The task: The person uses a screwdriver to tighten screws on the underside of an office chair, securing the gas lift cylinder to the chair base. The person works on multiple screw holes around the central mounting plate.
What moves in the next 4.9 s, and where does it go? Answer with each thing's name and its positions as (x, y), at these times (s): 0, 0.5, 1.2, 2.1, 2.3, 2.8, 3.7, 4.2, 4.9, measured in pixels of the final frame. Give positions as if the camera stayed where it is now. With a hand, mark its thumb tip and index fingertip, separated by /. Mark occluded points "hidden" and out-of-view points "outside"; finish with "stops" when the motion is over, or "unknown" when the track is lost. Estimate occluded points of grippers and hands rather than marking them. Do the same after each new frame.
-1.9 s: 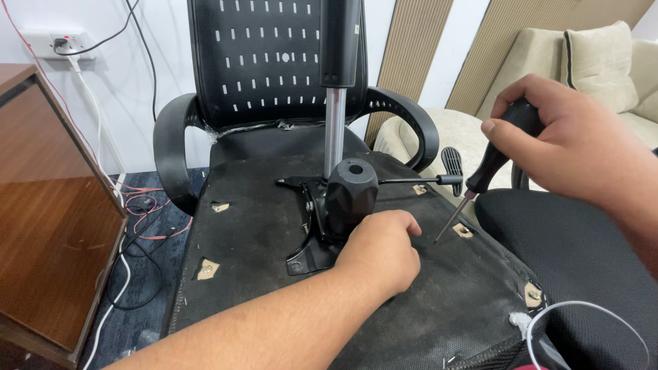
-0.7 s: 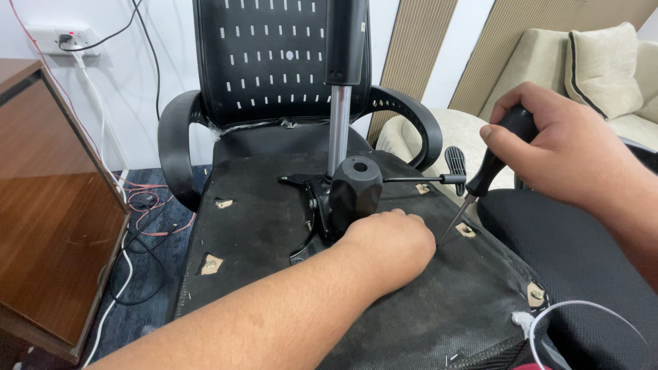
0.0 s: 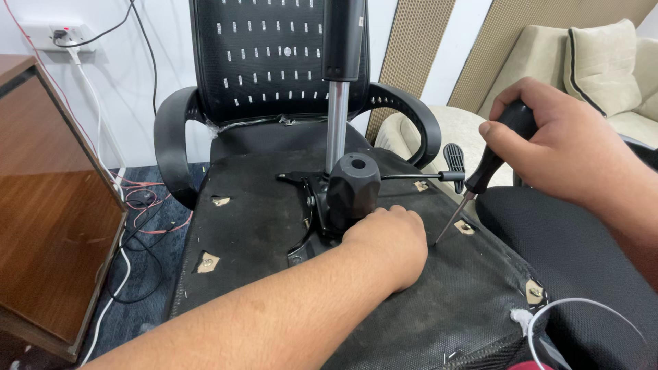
black-handled screwdriver: (485, 168) (484, 168) (484, 171) (472, 113) (435, 151) (403, 203) (401, 218) (423, 179) (444, 145)
small metal screw: hidden hidden hidden hidden hidden (251, 169) (277, 198) (290, 212) hidden
left hand: (401, 257)/(400, 232) (397, 266)/(395, 240) (414, 251)/(417, 248) (400, 128)/(398, 106) (317, 103)/(315, 89) (239, 167)/(241, 147) (293, 216)/(299, 196) (286, 193)/(286, 198) (296, 188)/(295, 190)
right hand: (489, 131)/(502, 120) (488, 131)/(500, 120) (487, 135)/(499, 122) (501, 118)/(539, 92) (458, 168)/(490, 135) (420, 224)/(424, 192) (410, 240)/(395, 208) (442, 187)/(441, 179) (471, 138)/(485, 118)

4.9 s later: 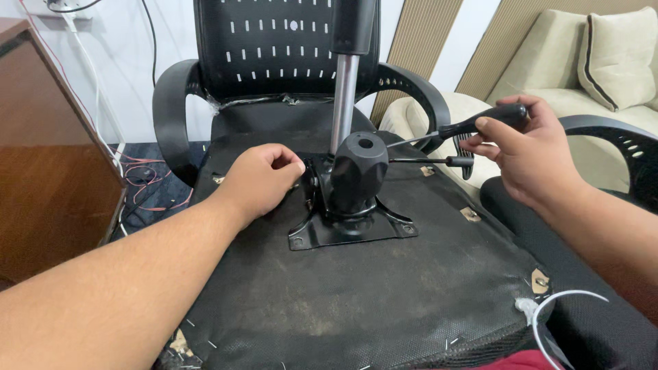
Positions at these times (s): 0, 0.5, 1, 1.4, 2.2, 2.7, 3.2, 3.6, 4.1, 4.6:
black-handled screwdriver: (455, 128) (445, 130) (429, 99) (406, 115) (416, 118) (410, 125) (411, 124) (399, 109) (381, 95) (370, 93)
left hand: (300, 169)/(300, 171) (338, 134)/(348, 113) (341, 141)/(347, 121) (340, 136)/(349, 131) stops
right hand: (485, 121)/(501, 101) (469, 133)/(486, 108) (459, 80)/(459, 68) (436, 124)/(431, 101) (436, 112)/(445, 95) (429, 118)/(436, 100) (429, 117)/(438, 100) (412, 95)/(423, 76) (381, 69)/(389, 63) (367, 61)/(369, 51)

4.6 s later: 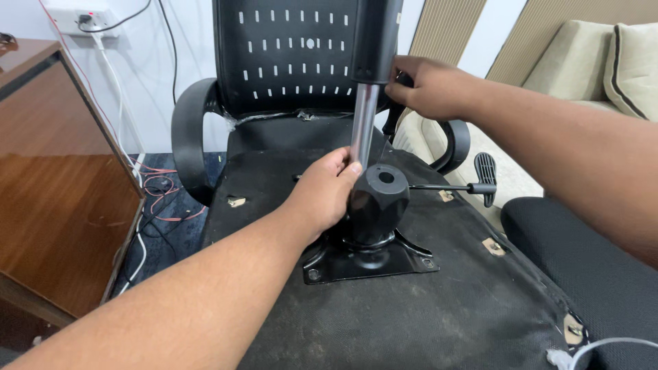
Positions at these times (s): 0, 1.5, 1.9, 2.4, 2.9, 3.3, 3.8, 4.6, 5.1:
right hand: (390, 89)/(392, 78) (400, 88)/(400, 83) (400, 92)/(402, 84) (402, 89)/(403, 88) (404, 90)/(404, 86) (400, 93)/(402, 90) (387, 87)/(398, 80) stops

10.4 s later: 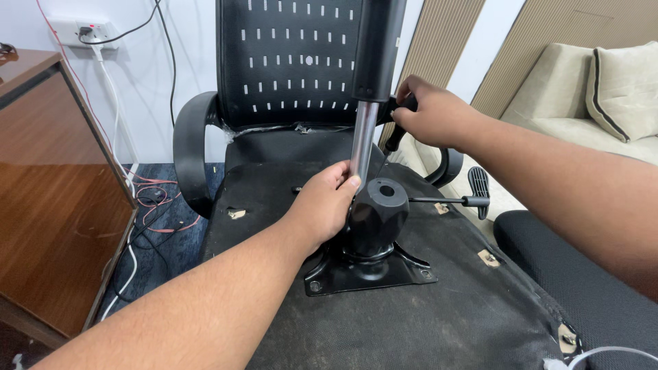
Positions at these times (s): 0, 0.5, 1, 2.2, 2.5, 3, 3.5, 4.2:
right hand: (397, 114)/(402, 100) (400, 116)/(402, 108) (399, 112)/(403, 107) (400, 109)/(410, 111) (407, 115)/(405, 105) (401, 116)/(411, 109) stops

